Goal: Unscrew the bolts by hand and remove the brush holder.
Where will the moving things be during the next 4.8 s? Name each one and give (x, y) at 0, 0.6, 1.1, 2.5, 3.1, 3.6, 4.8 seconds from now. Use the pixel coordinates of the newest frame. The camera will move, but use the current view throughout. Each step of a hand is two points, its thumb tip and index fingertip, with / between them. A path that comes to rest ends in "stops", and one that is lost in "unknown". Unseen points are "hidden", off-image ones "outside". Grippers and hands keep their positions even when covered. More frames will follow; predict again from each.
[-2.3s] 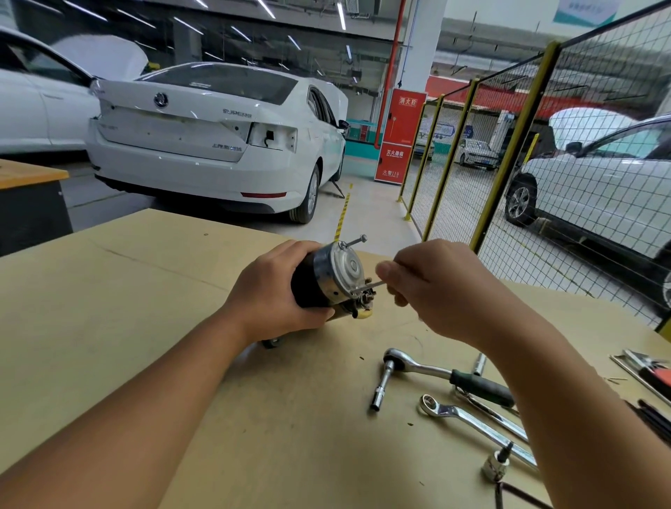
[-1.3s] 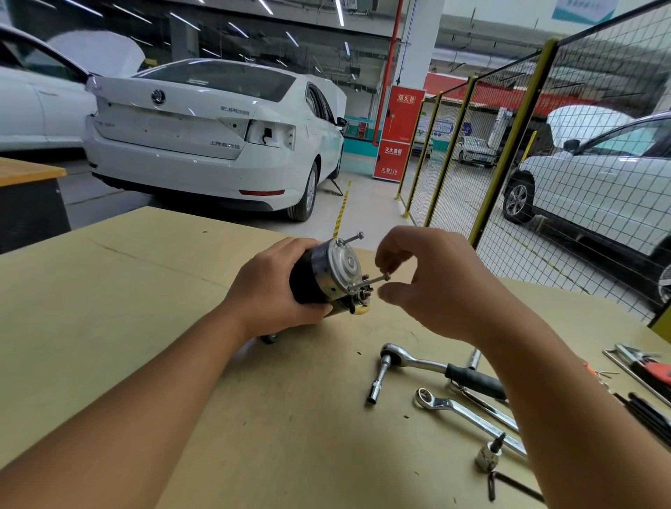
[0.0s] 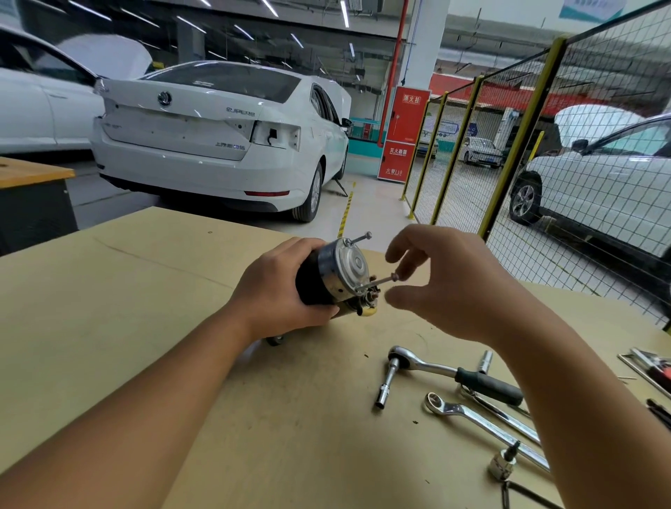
right hand: (377, 291)/(388, 271) (394, 289)/(388, 274) (369, 286)/(391, 286) (379, 282)/(391, 284) (374, 274)/(392, 294) (364, 286)/(375, 274) (361, 279)/(377, 291)

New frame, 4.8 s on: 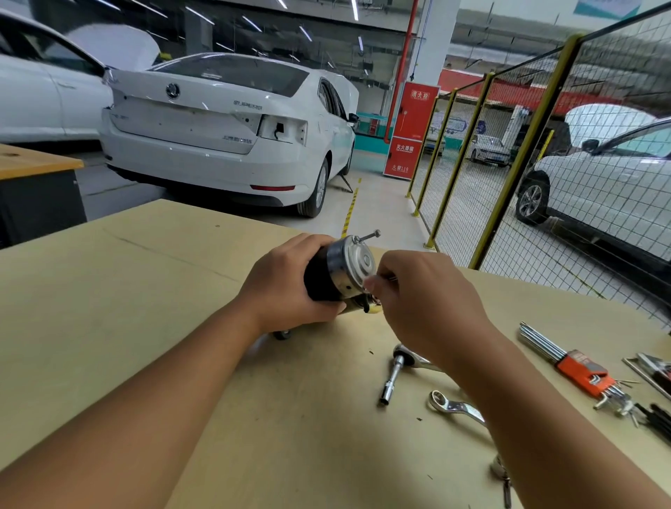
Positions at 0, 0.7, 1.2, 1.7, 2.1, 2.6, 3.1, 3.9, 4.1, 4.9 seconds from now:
long steel bolt: hidden hidden (385, 281) (385, 281) (385, 281) (385, 281) (381, 282) (374, 284) (372, 284) (379, 283)
right hand: (369, 276)/(384, 289) (362, 280)/(391, 291) (376, 284)/(384, 275) (364, 277)/(391, 292) (371, 273)/(388, 293) (377, 288)/(380, 277) (362, 278)/(391, 291) (380, 269)/(396, 283) (374, 274)/(400, 286) (383, 259)/(409, 285)

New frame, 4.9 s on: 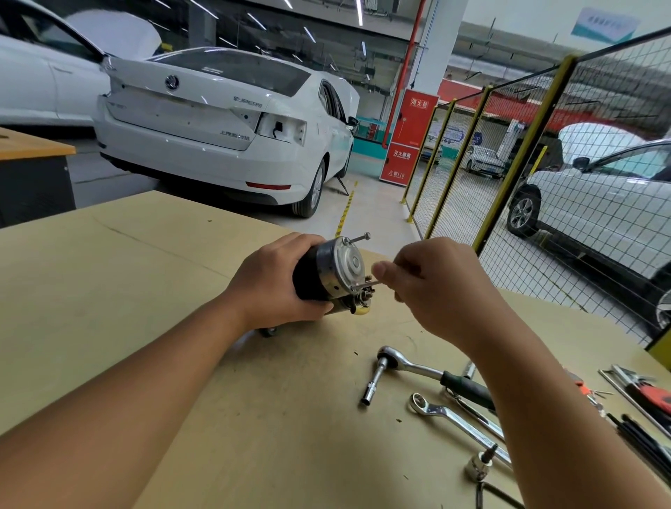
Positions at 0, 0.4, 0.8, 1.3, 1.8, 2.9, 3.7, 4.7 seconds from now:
right hand: (372, 261)/(396, 288) (373, 278)/(385, 280) (371, 283)/(381, 278) (367, 277)/(392, 298) (365, 284)/(381, 278) (370, 283)/(377, 280) (388, 274)/(385, 274) (366, 275)/(377, 262)

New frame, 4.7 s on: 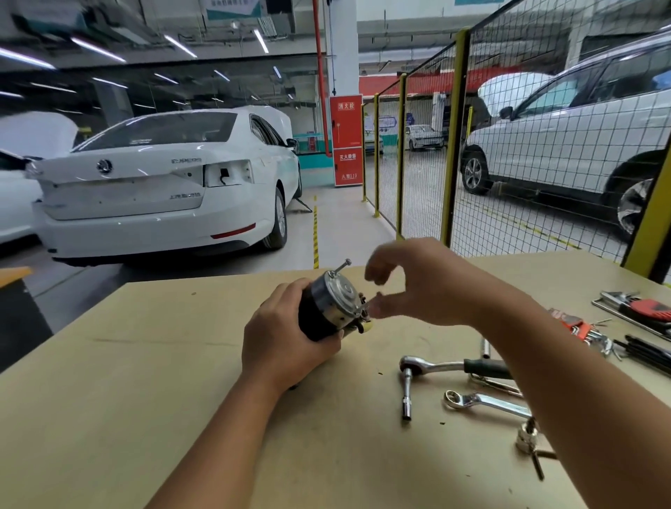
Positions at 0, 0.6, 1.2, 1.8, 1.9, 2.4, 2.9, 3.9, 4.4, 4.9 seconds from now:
right hand: (364, 303)/(369, 287) (372, 291)/(379, 293) (371, 299)/(380, 297) (355, 289)/(385, 307) (358, 293)/(381, 306) (360, 299)/(387, 306) (361, 306)/(368, 307) (355, 296)/(390, 312) (357, 304)/(374, 309) (353, 303)/(373, 311)

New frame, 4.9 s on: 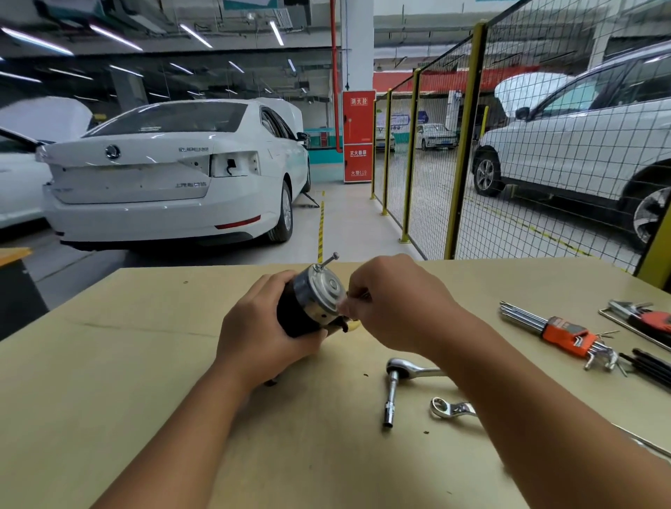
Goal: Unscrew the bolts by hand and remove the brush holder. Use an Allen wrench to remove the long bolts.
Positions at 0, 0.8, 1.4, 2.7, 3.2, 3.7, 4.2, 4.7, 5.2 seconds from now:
long steel bolt: hidden (359, 298) hidden (361, 299) (367, 293) (379, 300) (367, 373) (361, 383) (364, 388)
right hand: (338, 300)/(358, 309) (357, 306)/(349, 297) (337, 287)/(375, 312) (344, 302)/(357, 302) (356, 293)/(367, 296) (393, 241)/(403, 255) (350, 318)/(359, 320) (360, 353)/(360, 321) (367, 364)/(366, 347)

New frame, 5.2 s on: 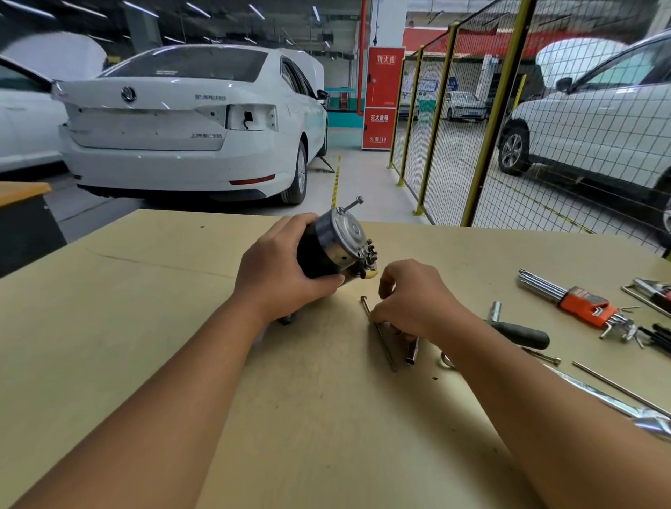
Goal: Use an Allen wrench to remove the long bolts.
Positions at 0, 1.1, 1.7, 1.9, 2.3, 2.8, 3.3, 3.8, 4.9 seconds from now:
right hand: (380, 314)/(381, 297) (329, 189)/(353, 207) (352, 189)/(354, 203) (351, 189)/(354, 199) (347, 189)/(353, 201) (355, 201)/(347, 199) (354, 197)/(351, 200) (360, 200)/(351, 193) (367, 188)/(351, 199)

